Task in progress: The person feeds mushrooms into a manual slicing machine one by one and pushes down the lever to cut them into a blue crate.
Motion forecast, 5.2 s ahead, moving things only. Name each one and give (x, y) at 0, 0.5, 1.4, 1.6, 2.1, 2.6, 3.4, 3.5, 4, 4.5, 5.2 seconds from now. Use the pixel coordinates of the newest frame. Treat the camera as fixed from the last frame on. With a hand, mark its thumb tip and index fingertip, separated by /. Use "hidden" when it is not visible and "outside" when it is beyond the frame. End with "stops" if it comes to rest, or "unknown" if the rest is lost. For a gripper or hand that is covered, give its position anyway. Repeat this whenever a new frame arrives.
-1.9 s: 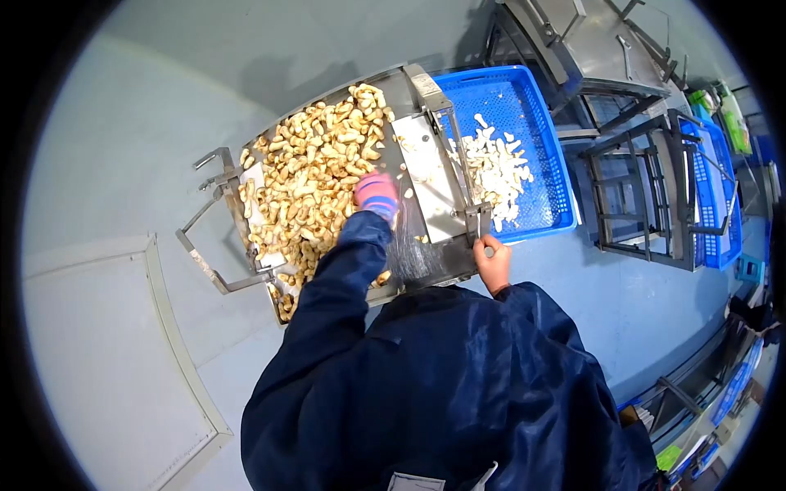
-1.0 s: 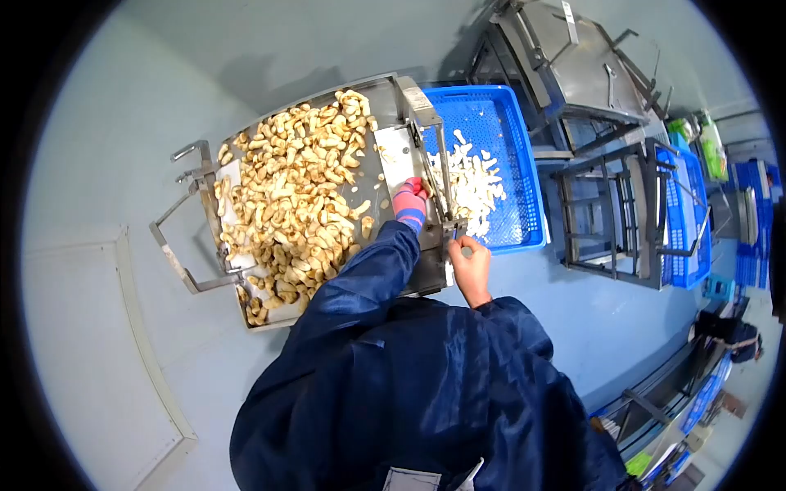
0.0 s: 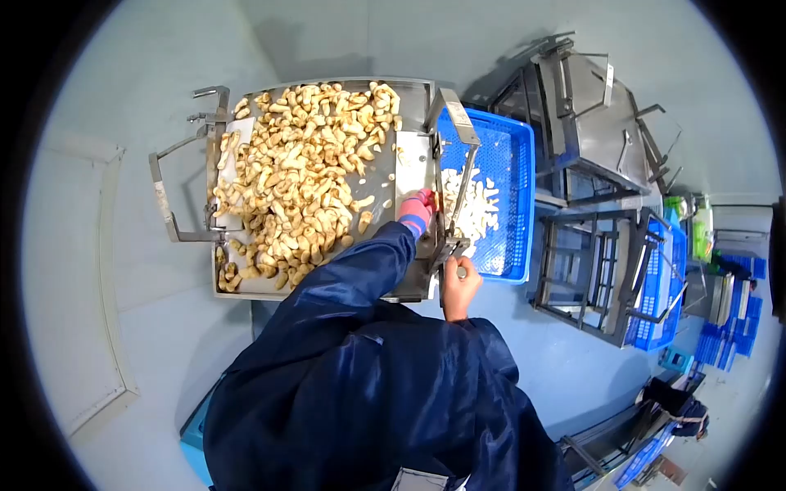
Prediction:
pale tan mushroom: hidden hidden (377, 177) (409, 199) (422, 197) (431, 204) (433, 205) (433, 206) (434, 202) hidden hidden
left hand: (429, 206)/(430, 193) (430, 204)/(431, 195) (375, 183)/(378, 168) (409, 205)/(412, 193) (424, 192)/(420, 189) (429, 210)/(430, 197) (430, 211)/(430, 197) (430, 211)/(431, 198) (428, 206)/(430, 197) (431, 204)/(431, 196) (417, 198)/(417, 181)
right hand: (451, 259)/(451, 269) (442, 270)/(441, 273) (450, 273)/(448, 275) (448, 274)/(447, 275) (446, 274)/(445, 274) (457, 263)/(456, 266) (454, 263)/(454, 271) (444, 271)/(446, 278) (446, 264)/(446, 270) (444, 270)/(442, 277) (451, 261)/(452, 272)

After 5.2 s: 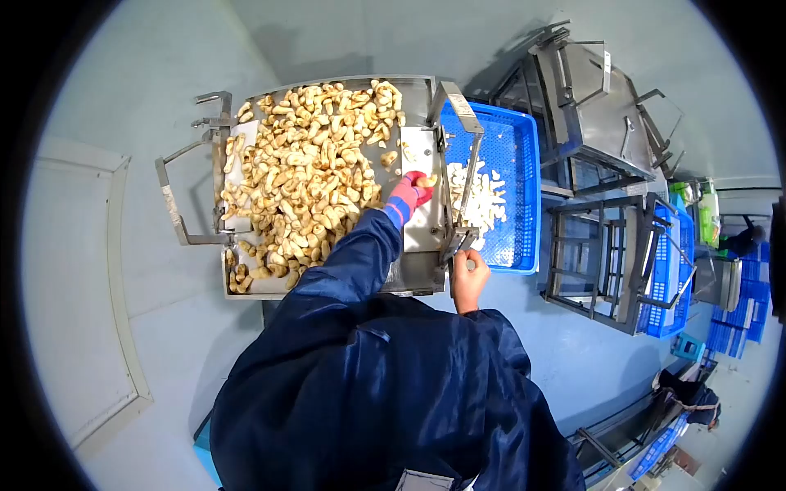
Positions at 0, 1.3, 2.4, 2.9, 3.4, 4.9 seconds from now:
pale tan mushroom: (426, 182) (441, 190) (442, 195) hidden hidden hidden
pale tan mushroom: hidden hidden hidden hidden (394, 162) (443, 193)
left hand: (424, 191)/(424, 174) (438, 201)/(440, 186) (441, 198)/(443, 188) (446, 184)/(441, 175) (391, 168)/(392, 155) (435, 197)/(441, 193)

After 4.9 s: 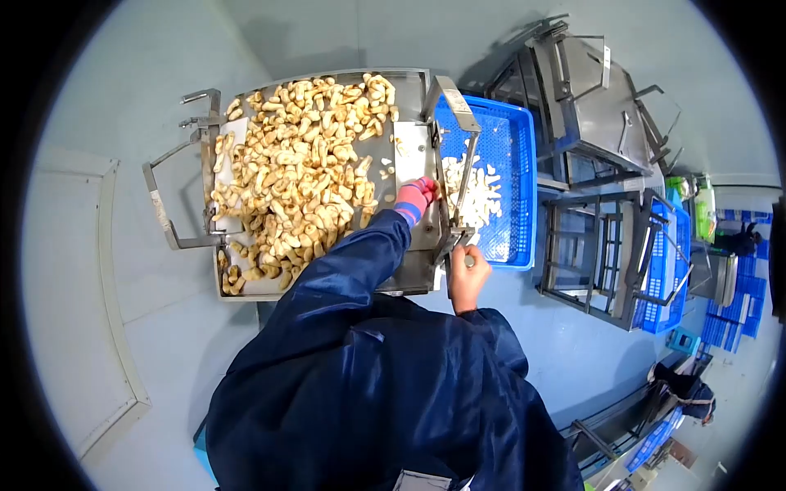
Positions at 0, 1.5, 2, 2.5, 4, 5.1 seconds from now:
pale tan mushroom: hidden hidden (427, 176) (434, 195) (434, 192) hidden
left hand: (430, 194)/(436, 190) (377, 169)/(372, 167) (429, 177)/(427, 167) (431, 199)/(429, 185) (431, 197)/(433, 183) (437, 187)/(430, 185)

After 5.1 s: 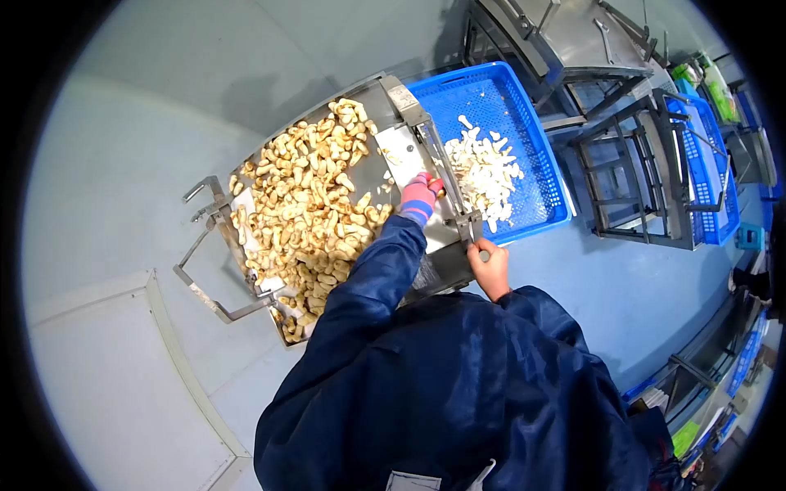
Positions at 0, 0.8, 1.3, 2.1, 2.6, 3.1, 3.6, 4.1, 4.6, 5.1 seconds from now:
pale tan mushroom: hidden hidden hidden hidden hidden (382, 213) (435, 207) (439, 191) (437, 185) hidden
left hand: (437, 180)/(431, 180) (435, 186)/(433, 177) (438, 184)/(435, 176) (436, 186)/(435, 178) (441, 173)/(441, 166) (380, 219)/(371, 206) (433, 209)/(429, 200) (443, 199)/(434, 189) (442, 200)/(433, 184) (438, 195)/(436, 180)

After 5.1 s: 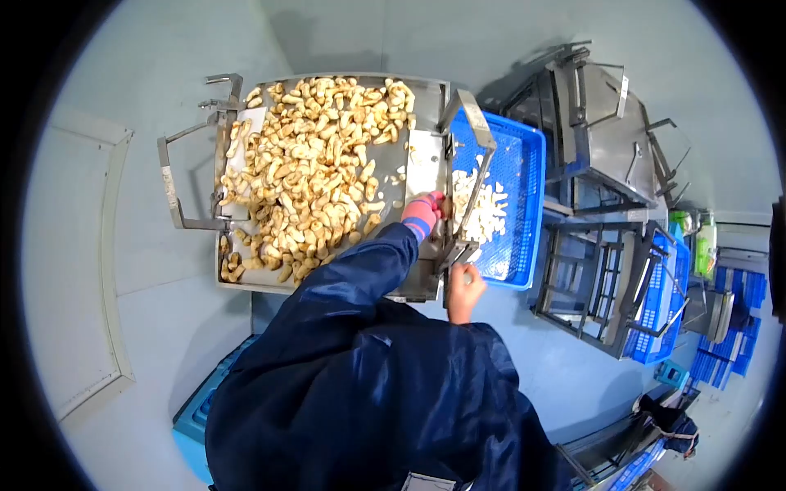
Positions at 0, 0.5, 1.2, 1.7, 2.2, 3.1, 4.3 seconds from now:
pale tan mushroom: hidden hidden (397, 180) (444, 208) (442, 204) hidden hidden
left hand: (435, 212)/(441, 198) (440, 212)/(441, 201) (395, 184)/(392, 175) (439, 212)/(441, 204) (441, 214)/(443, 200) (440, 214)/(444, 201) (439, 206)/(440, 196)

